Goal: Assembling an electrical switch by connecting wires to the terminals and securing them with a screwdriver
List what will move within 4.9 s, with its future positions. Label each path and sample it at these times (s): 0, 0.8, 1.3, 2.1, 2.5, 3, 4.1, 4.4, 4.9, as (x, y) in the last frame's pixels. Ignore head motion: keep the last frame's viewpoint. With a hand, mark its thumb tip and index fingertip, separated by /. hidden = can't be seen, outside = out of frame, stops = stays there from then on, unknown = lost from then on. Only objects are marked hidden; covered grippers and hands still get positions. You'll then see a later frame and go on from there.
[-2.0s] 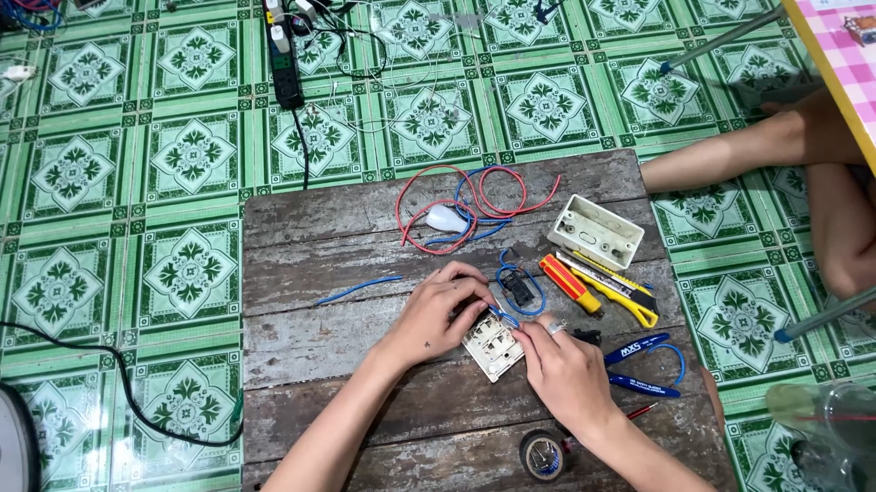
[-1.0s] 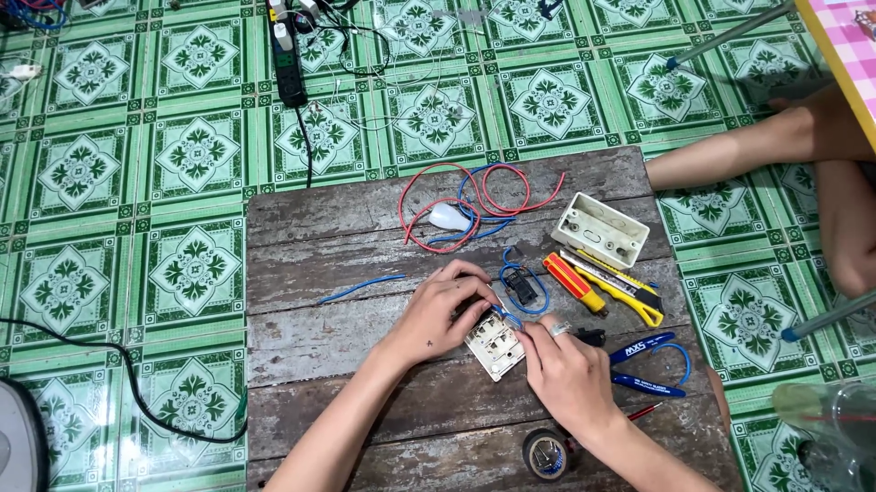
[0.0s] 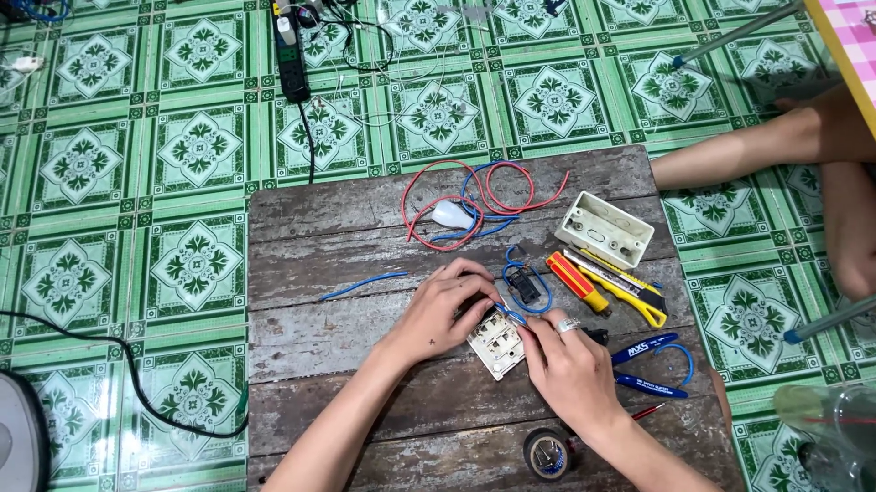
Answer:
white electrical switch plate: (493, 339) (492, 338) (492, 340) (493, 341) (492, 340) (492, 341) (506, 332) (508, 332) (513, 328)
thin metal tweezers: (516, 320) (519, 325) (528, 332) (528, 330) (518, 319) (517, 318) (532, 313) (531, 310) (663, 319)
left hand: (490, 302)/(496, 300) (490, 301)/(497, 299) (493, 302)/(497, 298) (492, 303)/(497, 300) (491, 303)/(497, 301) (493, 304)/(497, 298) (492, 343)/(504, 300) (490, 345)/(507, 307) (494, 338)/(508, 308)
right hand: (522, 329)/(529, 323) (522, 334)/(523, 326) (512, 333)/(525, 324) (518, 333)/(525, 317) (522, 333)/(525, 328) (519, 331)/(521, 321) (534, 327)/(545, 306) (536, 327)/(546, 307) (640, 308)/(647, 334)

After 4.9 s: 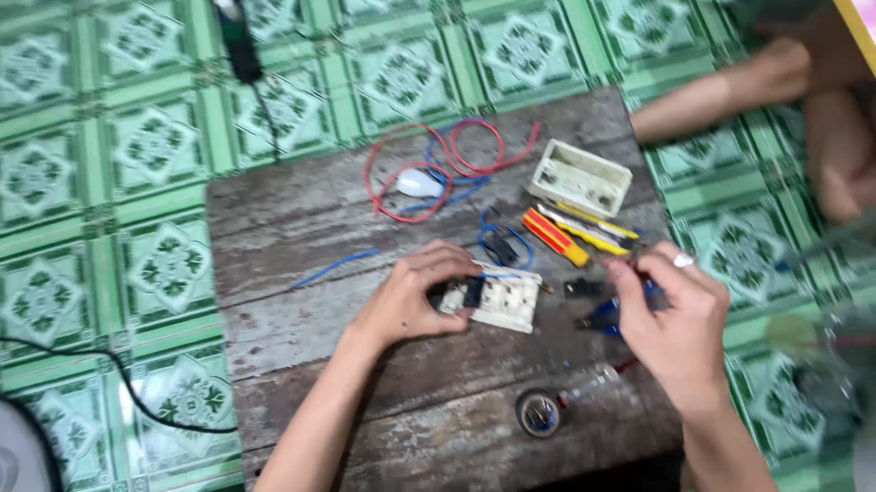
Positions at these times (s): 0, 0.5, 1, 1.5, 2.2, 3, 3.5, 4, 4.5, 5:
thin metal tweezers: (641, 267) (639, 428) (631, 413) (578, 285) (562, 279) (542, 288) (509, 298) (506, 300) stops
left hand: (470, 308)/(481, 275) (478, 307)/(485, 275) (489, 328)/(484, 266) (494, 331)/(499, 309) (479, 301)/(467, 291) (467, 320)/(487, 263) (460, 315)/(481, 272) (461, 316)/(479, 275) stops
right hand: (616, 258)/(625, 284) (630, 428)/(611, 422) (627, 401)/(607, 409) (605, 277)/(577, 281) (586, 273)/(570, 276) (527, 291)/(522, 263) (487, 301)/(476, 289) (474, 302)/(474, 300) (475, 302)/(465, 299) (472, 306)/(477, 301)

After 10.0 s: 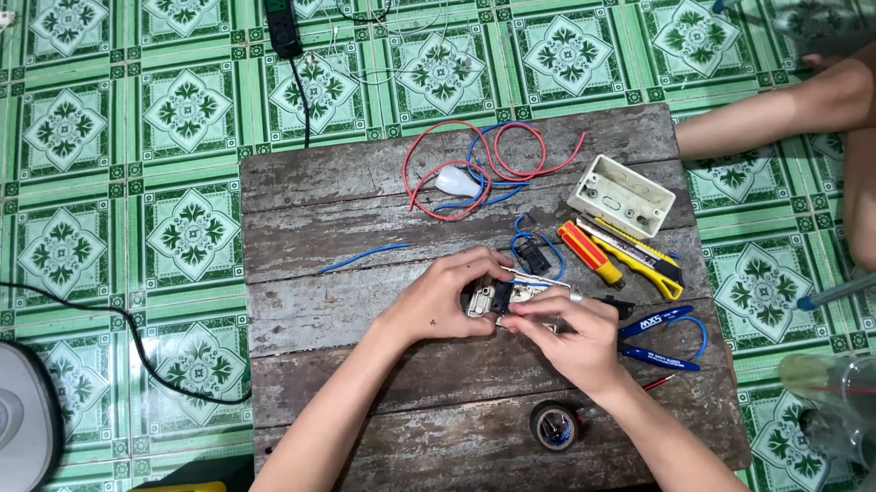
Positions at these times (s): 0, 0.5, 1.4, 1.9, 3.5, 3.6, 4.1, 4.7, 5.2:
white electrical switch plate: (513, 302) (510, 301) (510, 307) (520, 334) (562, 402) stops
thin metal tweezers: (539, 318) (534, 314) (533, 317) (537, 305) outside outside (738, 391) (754, 386) (734, 270)
low wooden table: (483, 298) (483, 298) (483, 298) (483, 298) (483, 298) (483, 298) (462, 272) (472, 242) (470, 131)
left hand: (492, 321)/(507, 283) (493, 320)/(507, 284) (492, 321)/(507, 285) (494, 324)/(507, 286) (329, 448)/(323, 426) (297, 465)/(281, 454) unknown
right hand: (509, 314)/(512, 310) (516, 308)/(505, 299) (501, 317)/(505, 312) (507, 315)/(507, 307) outside outside (707, 423)/(742, 417) (716, 392)/(739, 399) (709, 273)/(718, 252)

